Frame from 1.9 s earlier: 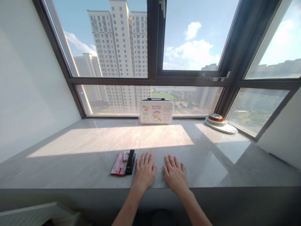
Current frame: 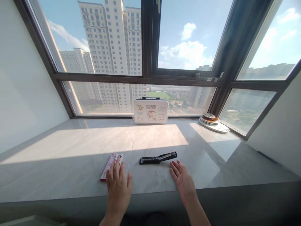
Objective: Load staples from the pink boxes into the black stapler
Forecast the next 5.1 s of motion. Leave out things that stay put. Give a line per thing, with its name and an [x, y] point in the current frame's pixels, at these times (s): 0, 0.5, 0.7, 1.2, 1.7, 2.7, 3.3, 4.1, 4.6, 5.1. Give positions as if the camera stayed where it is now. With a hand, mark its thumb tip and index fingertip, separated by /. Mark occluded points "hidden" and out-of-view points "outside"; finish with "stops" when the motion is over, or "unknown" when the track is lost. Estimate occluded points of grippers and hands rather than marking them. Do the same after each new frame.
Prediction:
black stapler: [158, 159] [158, 159] [158, 159] [158, 159] [158, 159] [158, 159] [156, 160] [157, 160] [154, 162] [150, 161]
pink staple box: [135, 174] [147, 175] [152, 171] [147, 172] [146, 171] [153, 171] stops
left hand: [129, 173]/[128, 161] [144, 179]/[150, 172] [145, 176]/[147, 168] [145, 176]/[145, 164] [145, 176]/[145, 164] [147, 171]/[148, 169] [147, 167]/[145, 163] [147, 168]/[144, 164] [146, 168]/[145, 165] [143, 168]/[144, 162]
right hand: [181, 162]/[177, 161] [151, 170]/[153, 176] [158, 167]/[160, 173] [151, 170]/[149, 171] [152, 170]/[150, 171] [159, 175]/[159, 169] [150, 163]/[149, 162] [148, 165]/[150, 164] [162, 153]/[161, 155] [153, 163]/[156, 163]

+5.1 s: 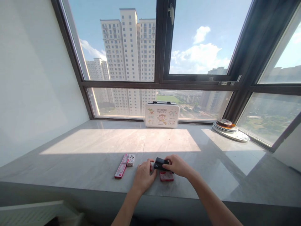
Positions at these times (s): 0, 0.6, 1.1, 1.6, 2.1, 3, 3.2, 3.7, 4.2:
black stapler: [162, 164] [176, 171] [166, 170] stops
pink staple box: [166, 177] [158, 173] [160, 176] [160, 180] stops
pink staple box: [120, 171] [120, 171] [120, 171] [122, 174] [152, 174] [159, 176] stops
pink staple box: [125, 159] [125, 159] [125, 159] [125, 159] [125, 159] [122, 170] [131, 180] [160, 172] [160, 172]
left hand: [155, 171]/[155, 165] [159, 181]/[162, 165] [163, 185]/[163, 169] [115, 182]/[121, 172] [154, 181]/[152, 168] [122, 176]/[122, 170] [133, 186]/[131, 177] [164, 184]/[162, 164] [144, 160]/[143, 157]
right hand: [164, 167]/[168, 167] [177, 169]/[172, 171] [167, 169]/[164, 168] [170, 167]/[168, 166] [167, 171]/[166, 167] [167, 171]/[166, 167] [167, 171]/[166, 167] [167, 171]/[164, 168] [169, 174]/[171, 166]

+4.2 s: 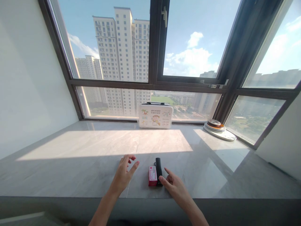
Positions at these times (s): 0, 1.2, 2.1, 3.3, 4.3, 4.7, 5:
black stapler: [159, 171] [170, 167] [200, 164] stops
pink staple box: [153, 185] [164, 178] [195, 173] stops
pink staple box: [153, 182] [164, 176] [195, 171] stops
pink staple box: [153, 174] [164, 168] [195, 166] stops
small white printed box: hidden [161, 159] [189, 157] stops
left hand: [137, 162]/[135, 159] [163, 159]/[161, 172] [185, 161]/[183, 160] [151, 172]/[150, 161] [150, 172]/[149, 161] unknown
right hand: [162, 176]/[164, 167] [168, 181]/[167, 174] [205, 178]/[206, 169] [159, 171]/[162, 160] unknown

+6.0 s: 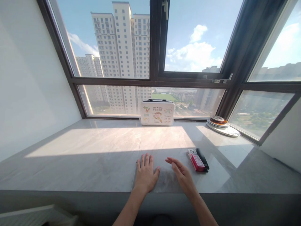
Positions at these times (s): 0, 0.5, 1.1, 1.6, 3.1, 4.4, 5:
black stapler: [203, 160] [201, 159] [162, 160] [166, 163] [160, 163] [168, 161] [168, 161]
pink staple box: [198, 169] [197, 169] [172, 169] [152, 168] [160, 177] [160, 174] [154, 174]
pink staple box: [198, 167] [197, 166] [163, 164] [137, 163] stops
pink staple box: [198, 162] [197, 161] [154, 161] [144, 154] stops
small white printed box: [192, 153] [191, 153] [156, 153] stops
left hand: [158, 168]/[153, 156] [158, 167]/[153, 156] [155, 162]/[150, 156] [147, 157]/[144, 155] [159, 182]/[161, 169] [153, 179]/[153, 171] [154, 178]/[154, 171]
right hand: [173, 165]/[169, 160] [202, 156]/[201, 163] [165, 157]/[164, 157] [169, 160]/[168, 159] [159, 166]/[157, 160] [163, 164]/[162, 164] [153, 167]/[153, 168]

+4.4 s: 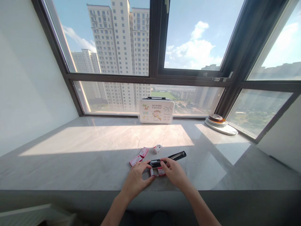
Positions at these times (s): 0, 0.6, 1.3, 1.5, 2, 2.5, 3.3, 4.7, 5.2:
black stapler: [167, 159] [167, 159] [167, 159] [167, 160] [161, 159] [159, 160] [163, 159] [135, 162] [130, 163]
pink staple box: [135, 161] [135, 161] [135, 161] [135, 161] [135, 161] [135, 161] [140, 164] hidden hidden
pink staple box: [143, 153] [143, 153] [143, 153] [143, 153] [143, 153] [143, 153] [143, 153] [125, 154] [121, 155]
small white printed box: [158, 149] [158, 149] [158, 149] [158, 149] [158, 149] [158, 149] [158, 149] [131, 156] [127, 156]
left hand: [152, 177]/[152, 170] [153, 176]/[153, 170] [154, 170]/[153, 177] [155, 169]/[156, 169] [158, 169]/[158, 165] [161, 175]/[161, 170] [145, 165]/[144, 160] [129, 162]/[131, 156] [125, 162]/[127, 156]
right hand: [162, 163]/[161, 162] [153, 165]/[152, 166] [164, 166]/[170, 178] [172, 166]/[178, 174] [162, 155]/[162, 152] [159, 161]/[160, 157] [163, 160]/[165, 157] [135, 160]/[132, 159] [130, 161]/[128, 159]

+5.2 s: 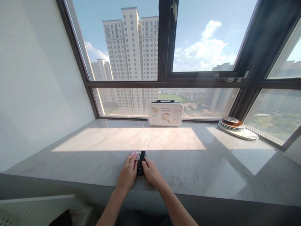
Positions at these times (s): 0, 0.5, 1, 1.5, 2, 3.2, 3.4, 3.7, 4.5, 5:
left hand: [137, 161]/[138, 156] [167, 169]/[170, 160] [167, 165]/[166, 156] [164, 162]/[164, 155] [161, 160]/[163, 155] [165, 163]/[165, 155] [166, 163]/[166, 154] [167, 162]/[167, 154] [167, 164]/[167, 156] [168, 167]/[168, 158]
right hand: [142, 160]/[140, 158] [174, 161]/[172, 154] [174, 168]/[174, 158] unknown

